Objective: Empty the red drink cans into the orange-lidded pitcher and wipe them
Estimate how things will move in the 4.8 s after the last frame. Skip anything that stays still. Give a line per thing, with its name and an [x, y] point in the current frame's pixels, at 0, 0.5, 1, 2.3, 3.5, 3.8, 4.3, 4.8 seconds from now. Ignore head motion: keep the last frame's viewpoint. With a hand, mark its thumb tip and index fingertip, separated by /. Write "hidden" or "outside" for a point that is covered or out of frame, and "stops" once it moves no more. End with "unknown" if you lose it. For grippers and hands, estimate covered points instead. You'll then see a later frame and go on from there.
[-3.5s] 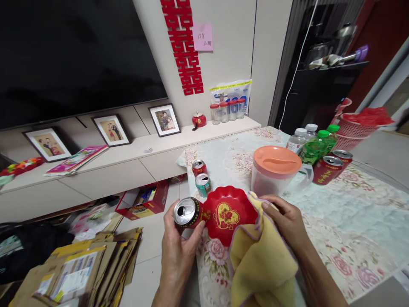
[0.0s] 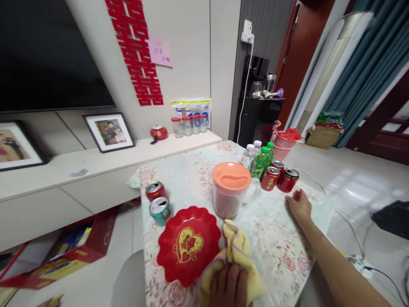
yellow cloth: [234, 263] [234, 262] [235, 284] stops
slim red can with silver top: [156, 192] [156, 192] [156, 192] [183, 206] [189, 227] stops
clear pitcher with orange lid: [231, 189] [231, 189] [231, 189] [231, 189] [231, 191] [236, 194] [233, 198] [224, 202]
left hand: [249, 290]/[245, 272] [250, 278]/[247, 274] [188, 263]/[184, 241] [188, 212]/[177, 187] [197, 232]/[186, 213] stops
right hand: [287, 191]/[292, 190] [287, 204]/[293, 198] [287, 203]/[289, 202] [284, 204]/[287, 200] [256, 181]/[261, 193] [262, 179]/[269, 195] [259, 178]/[269, 192] [241, 182]/[258, 191]

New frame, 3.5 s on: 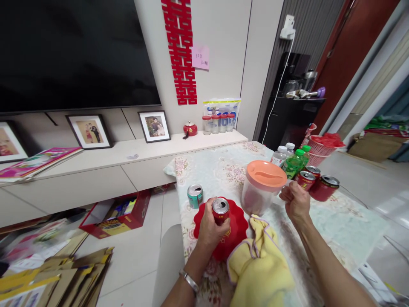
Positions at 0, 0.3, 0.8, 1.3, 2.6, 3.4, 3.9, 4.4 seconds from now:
clear pitcher with orange lid: [263, 187] [269, 189] [268, 191] [260, 193] [251, 198] stops
right hand: [290, 181]/[293, 194] [298, 180]/[303, 196] [297, 177]/[305, 193] [277, 178]/[292, 190] [255, 181]/[276, 188] [252, 180]/[272, 186] [250, 180]/[269, 184] [249, 180]/[268, 183]

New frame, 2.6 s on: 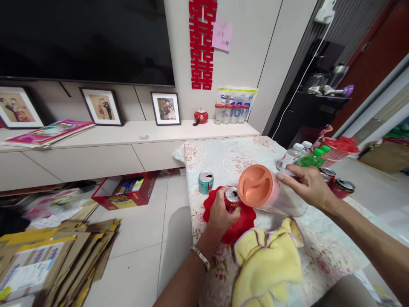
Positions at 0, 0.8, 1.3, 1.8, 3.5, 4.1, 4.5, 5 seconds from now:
right hand: [276, 174]/[296, 184] [272, 173]/[292, 181] [270, 172]/[290, 179] [269, 173]/[289, 178] [266, 171]/[286, 174] [265, 172]/[283, 175] stops

